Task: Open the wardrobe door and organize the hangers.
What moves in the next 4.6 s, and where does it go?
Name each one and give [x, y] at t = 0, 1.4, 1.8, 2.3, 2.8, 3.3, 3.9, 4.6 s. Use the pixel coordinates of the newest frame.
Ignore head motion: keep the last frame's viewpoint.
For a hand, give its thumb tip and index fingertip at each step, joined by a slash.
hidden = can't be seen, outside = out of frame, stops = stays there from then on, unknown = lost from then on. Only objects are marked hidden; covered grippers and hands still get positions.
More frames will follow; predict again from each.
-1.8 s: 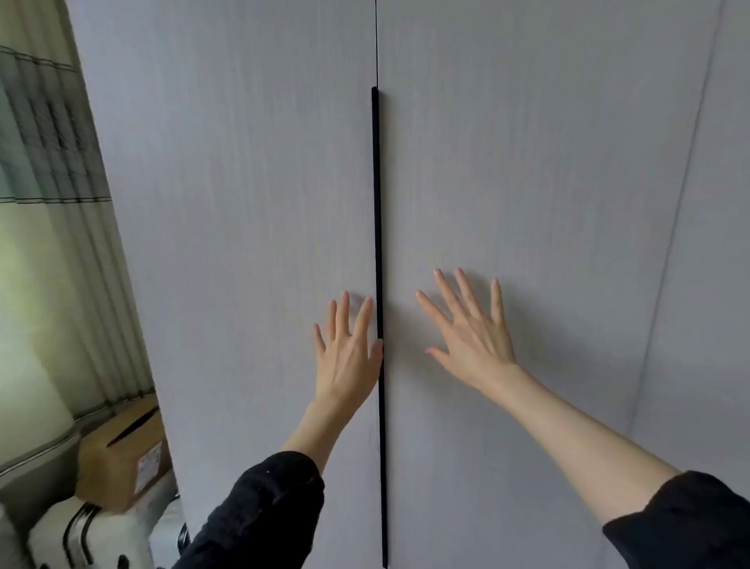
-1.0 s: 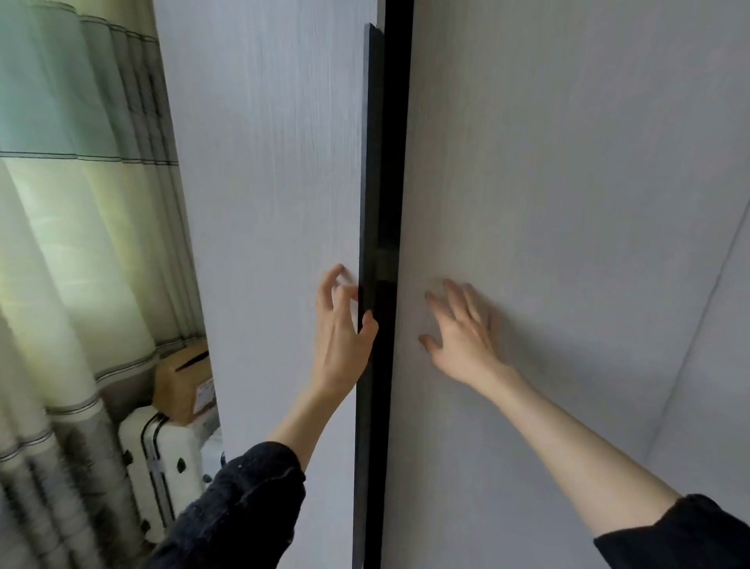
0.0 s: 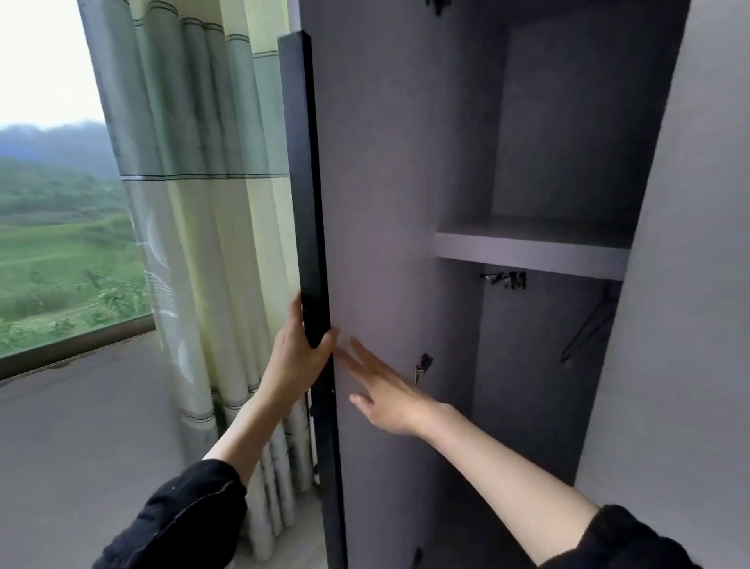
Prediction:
wardrobe door with long black handle: [375, 282] [380, 366] stops
plain wardrobe door without handle: [686, 317] [686, 317] [746, 267] outside outside outside stops
bunch of pink and pastel hangers: hidden hidden hidden [682, 357] [682, 357] [682, 357] [682, 357] [656, 339]
left hand: [335, 329]/[312, 290] [604, 297]/[604, 276] [603, 279]/[627, 258] [642, 329]/[704, 315] outside outside [656, 403]/[666, 397] [585, 359]/[583, 350]
right hand: [347, 391]/[331, 338] [682, 347]/[672, 303] [683, 350]/[684, 306] [715, 417]/outside outside outside outside [659, 366]/[682, 362]

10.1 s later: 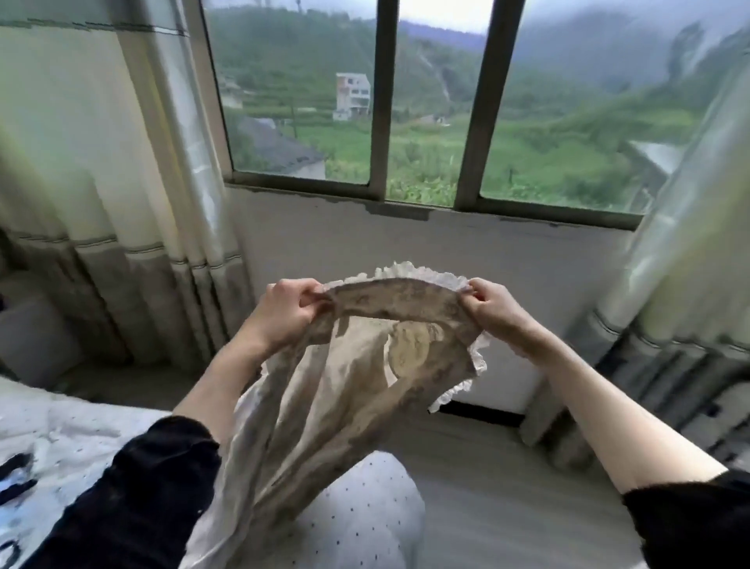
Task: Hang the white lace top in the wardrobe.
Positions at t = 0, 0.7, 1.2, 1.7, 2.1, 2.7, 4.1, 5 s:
white lace top: [346, 393] outside outside hidden hidden outside outside hidden
left hand: [324, 302]/[329, 301] outside outside unknown
right hand: [462, 293]/[461, 304] outside unknown

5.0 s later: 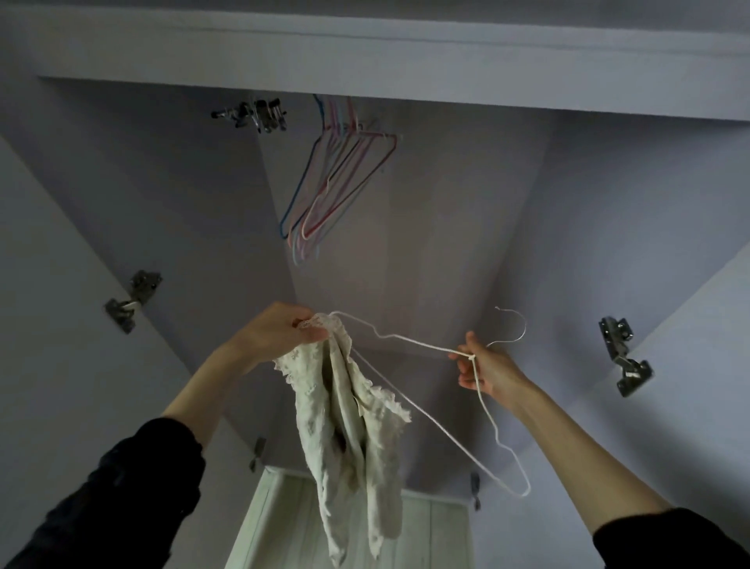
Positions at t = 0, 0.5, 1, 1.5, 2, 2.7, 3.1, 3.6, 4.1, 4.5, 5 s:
white wire hanger: [439, 387] [429, 335] [409, 333] [394, 337] [369, 337] [366, 331] [334, 326] [328, 309] [309, 320] [309, 305] [322, 268]
white lace top: [346, 428] [288, 399] [254, 363] [272, 392] [302, 411] [293, 386] [309, 388] [320, 376] [301, 367] [302, 369] [312, 357]
left hand: [325, 331]/[298, 334] [280, 291]/[271, 300] [252, 277]/[244, 286] [283, 286]/[273, 296] [350, 305]/[348, 305] [334, 295]/[339, 287] [288, 297]/[279, 308] [282, 267]/[277, 288] [264, 280]/[273, 288] [260, 276]/[271, 285] [267, 232]/[269, 251]
right hand: [466, 331]/[451, 354] [462, 281]/[448, 315] [439, 272]/[421, 303] [393, 275]/[373, 313] [383, 271]/[361, 275] [366, 332]/[358, 330] [399, 285]/[404, 292] [405, 299]/[431, 300] [404, 254]/[414, 242] [395, 244]/[405, 262] [389, 282]/[393, 280]

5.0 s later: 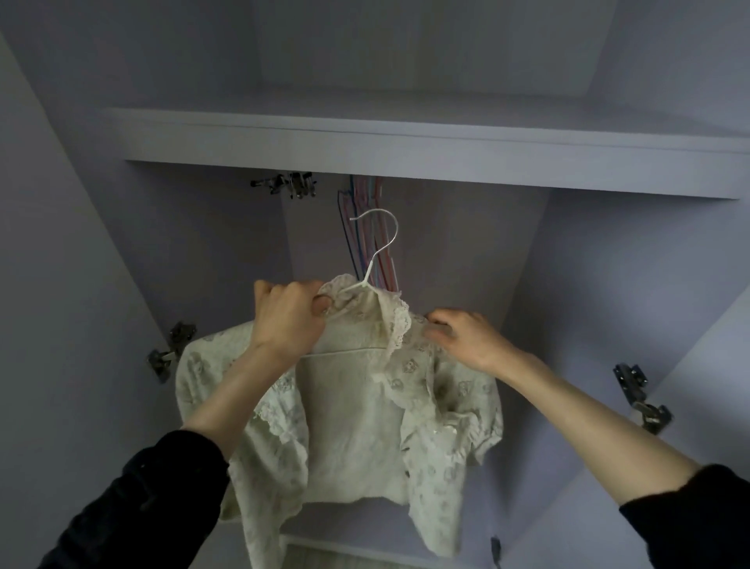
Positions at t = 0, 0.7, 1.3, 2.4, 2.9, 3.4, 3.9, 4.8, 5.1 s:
white wire hanger: [357, 319] [424, 285] [417, 285] [377, 291] [383, 295] [455, 319] [505, 321] [546, 246] [557, 225]
white lace top: [352, 405] [403, 382] [390, 383] [373, 385] [381, 393] [449, 423] [532, 428] [522, 322] [522, 326]
left hand: [315, 288]/[315, 305] [269, 298]/[267, 300] [254, 287]/[263, 294] [270, 294]/[272, 288] [278, 299]/[284, 292] [337, 302]/[350, 264] [420, 219]/[450, 158] [408, 227]/[447, 164] [407, 228]/[450, 162]
right hand: [420, 331]/[422, 330] [495, 295]/[493, 301] [493, 298]/[489, 301] [497, 307]/[495, 297] [468, 316]/[472, 310] [541, 345]/[541, 364] [582, 361]/[583, 374] [585, 263]/[582, 267] [577, 268]/[578, 278]

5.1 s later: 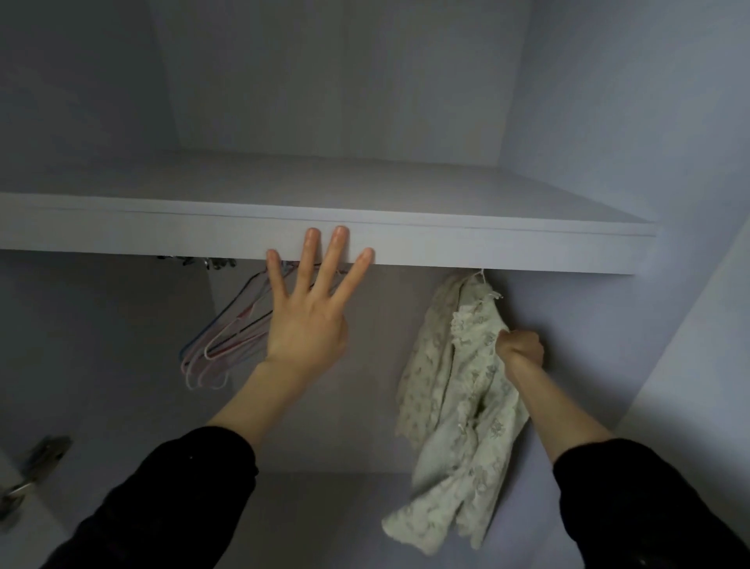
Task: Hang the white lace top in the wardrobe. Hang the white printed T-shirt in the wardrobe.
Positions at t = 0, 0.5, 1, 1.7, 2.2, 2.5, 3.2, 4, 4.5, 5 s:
white wire hanger: [482, 293] [506, 293] [504, 292] hidden hidden hidden hidden hidden hidden hidden
white lace top: [461, 399] [481, 411] [481, 410] hidden hidden hidden hidden hidden hidden hidden
left hand: [326, 310]/[363, 245] [327, 315]/[362, 245] [292, 440]/[296, 392] unknown
right hand: [506, 334]/[509, 342] [515, 344]/[528, 341] [358, 440]/[356, 425] unknown

